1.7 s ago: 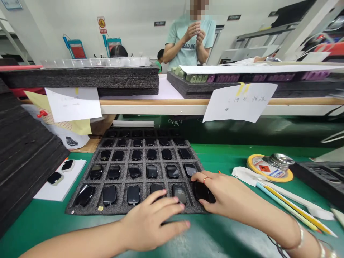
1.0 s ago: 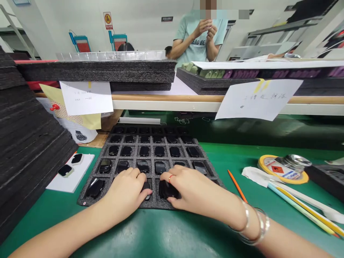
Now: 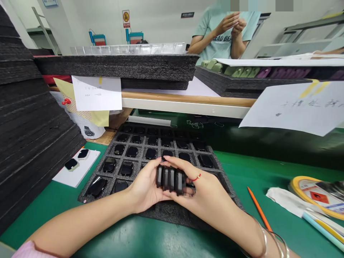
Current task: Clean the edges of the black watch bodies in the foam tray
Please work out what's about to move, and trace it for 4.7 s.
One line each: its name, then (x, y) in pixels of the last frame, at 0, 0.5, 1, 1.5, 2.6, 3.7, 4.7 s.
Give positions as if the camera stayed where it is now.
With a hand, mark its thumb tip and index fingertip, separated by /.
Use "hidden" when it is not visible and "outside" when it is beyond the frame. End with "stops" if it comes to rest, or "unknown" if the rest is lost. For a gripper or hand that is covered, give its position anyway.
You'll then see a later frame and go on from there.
black watch body: (181, 182) (194, 188) (189, 187) (189, 194) (195, 186) (194, 185) (188, 191)
black watch body: (174, 180) (185, 186) (180, 186) (179, 190) (186, 185) (184, 184) (180, 191)
black watch body: (167, 178) (176, 183) (172, 184) (170, 180) (177, 184) (176, 182) (173, 191)
black watch body: (160, 177) (170, 182) (165, 182) (165, 180) (171, 183) (170, 181) (165, 191)
left hand: (161, 159)/(182, 170) (176, 161)/(181, 165) (200, 203)/(185, 173) (193, 186)/(188, 172) (181, 159)/(190, 170) (196, 208)/(193, 182) (191, 201)/(197, 181)
right hand: (170, 189)/(165, 159) (173, 189)/(177, 148) (167, 190)/(176, 148) (168, 193)/(179, 148) (167, 194)/(182, 141) (171, 189)/(180, 144) (186, 177)/(168, 150)

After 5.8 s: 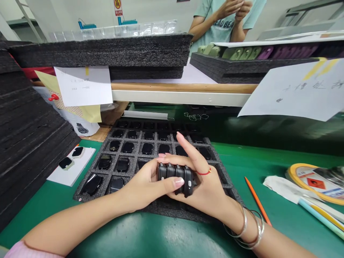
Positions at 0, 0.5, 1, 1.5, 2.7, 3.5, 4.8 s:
black watch body: (180, 176) (179, 177) (175, 172) (180, 180) (181, 178) (184, 179) (173, 181)
black watch body: (170, 172) (170, 176) (166, 171) (172, 177) (172, 178) (175, 178) (163, 181)
black watch body: (162, 172) (162, 176) (158, 173) (163, 175) (163, 177) (166, 176) (155, 181)
left hand: (188, 183)/(184, 167) (194, 204)/(177, 170) (181, 171)/(174, 162) (177, 190)/(177, 163) (190, 197)/(177, 164) (179, 194)/(182, 157) (192, 203)/(179, 164)
right hand: (164, 182)/(177, 135) (164, 181)/(173, 136) (161, 178)/(172, 137) (160, 187)/(177, 138) (163, 183)/(176, 137) (165, 186)/(179, 135) (174, 219)/(192, 140)

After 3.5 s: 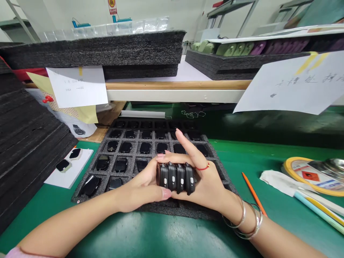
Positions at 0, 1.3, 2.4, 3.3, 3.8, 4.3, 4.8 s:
black watch body: (190, 178) (179, 181) (188, 182) (167, 171) (166, 176) stops
black watch body: (181, 178) (170, 180) (178, 181) (155, 176) (152, 177) stops
black watch body: (172, 176) (161, 180) (169, 178) (149, 177) (146, 179) stops
black watch body: (163, 175) (152, 181) (160, 177) (143, 177) (140, 178) stops
left hand: (176, 193)/(179, 156) (189, 201)/(176, 163) (193, 217)/(169, 144) (159, 163)/(170, 168) (152, 162)/(176, 165) (151, 161)/(171, 163) (152, 163)/(168, 163)
right hand: (163, 185)/(175, 133) (171, 218)/(186, 138) (158, 190)/(179, 130) (171, 173)/(175, 175) (162, 191)/(163, 158) (182, 184)/(187, 155) (191, 195)/(163, 193)

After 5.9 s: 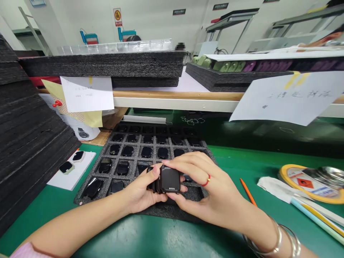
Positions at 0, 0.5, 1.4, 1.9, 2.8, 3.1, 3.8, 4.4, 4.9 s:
black watch body: (170, 179) (223, 203) hidden hidden hidden hidden hidden hidden (213, 203)
black watch body: (158, 182) (163, 175) (161, 181) (161, 178) (163, 180) (163, 180) (167, 184) (165, 181) (192, 197)
black watch body: (153, 183) (155, 179) (154, 184) (153, 182) (155, 183) (154, 183) (159, 181) (155, 184) (155, 176)
left hand: (159, 164)/(175, 170) (164, 167)/(170, 168) (159, 162)/(170, 184) (158, 159)/(168, 176) (156, 160)/(174, 175) (157, 160)/(172, 175) (160, 161)/(173, 183) (158, 162)/(174, 183) (162, 162)/(165, 172)
right hand: (174, 186)/(166, 164) (225, 210)/(212, 184) (166, 187)/(167, 187) (167, 183)/(168, 187) (171, 189)/(172, 158) (191, 187)/(176, 183) (162, 192)/(162, 168) (166, 192)/(164, 167) (196, 200)/(189, 184)

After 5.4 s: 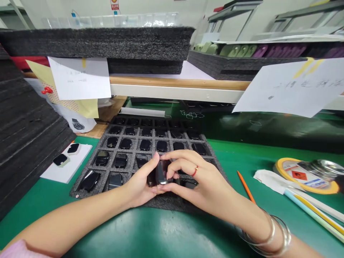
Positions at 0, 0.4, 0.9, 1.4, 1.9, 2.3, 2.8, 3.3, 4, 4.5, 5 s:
black watch body: (163, 172) (166, 173) (166, 176) (167, 177) (169, 177) (168, 176) (169, 179) (168, 177) (163, 187) stops
black watch body: (152, 177) (153, 178) (152, 181) (153, 181) (155, 181) (154, 181) (156, 182) (154, 181) (151, 166) (151, 165) (161, 169)
left hand: (162, 153)/(172, 173) (161, 152)/(179, 166) (158, 153)/(180, 168) (158, 154)/(182, 171) (165, 155)/(185, 171) (162, 154)/(178, 174) (165, 159)/(173, 178) (163, 154)/(174, 175) (150, 140)/(160, 167) (155, 146)/(160, 164) (163, 153)/(171, 168)
right hand: (167, 182)/(170, 177) (192, 155)/(193, 155) (163, 191)/(165, 161) (165, 188)/(164, 162) (189, 150)/(184, 143) (194, 192)/(173, 189) (165, 188)/(163, 162) (170, 184)/(167, 163) (169, 184)/(169, 174) (164, 181)/(164, 179) (172, 168)/(173, 161)

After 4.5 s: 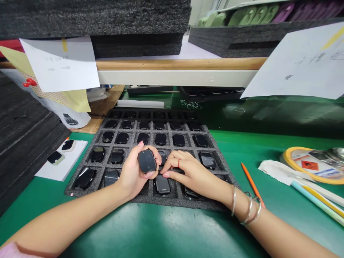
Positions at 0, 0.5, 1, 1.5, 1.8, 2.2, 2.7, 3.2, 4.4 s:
black watch body: (147, 161) (158, 165) (163, 169) (165, 174) (164, 173) (163, 171) (163, 172) (161, 166) (135, 184)
black watch body: (84, 178) (84, 178) (84, 178) (84, 178) (84, 178) (84, 178) (84, 178) (84, 178) (92, 173)
left hand: (150, 141)/(156, 159) (159, 147)/(169, 164) (160, 146)/(174, 167) (160, 148)/(181, 167) (159, 149)/(177, 169) (158, 150)/(173, 170) (158, 146)/(175, 167) (178, 196)/(171, 226) (97, 177)/(97, 173)
right hand: (162, 177)/(163, 174) (169, 163)/(171, 155) (169, 170)/(171, 172) (203, 151)/(207, 147) (198, 184)/(174, 181) (168, 194)/(160, 175) (164, 181)/(162, 157) (161, 172)/(155, 158) (210, 161)/(197, 149)

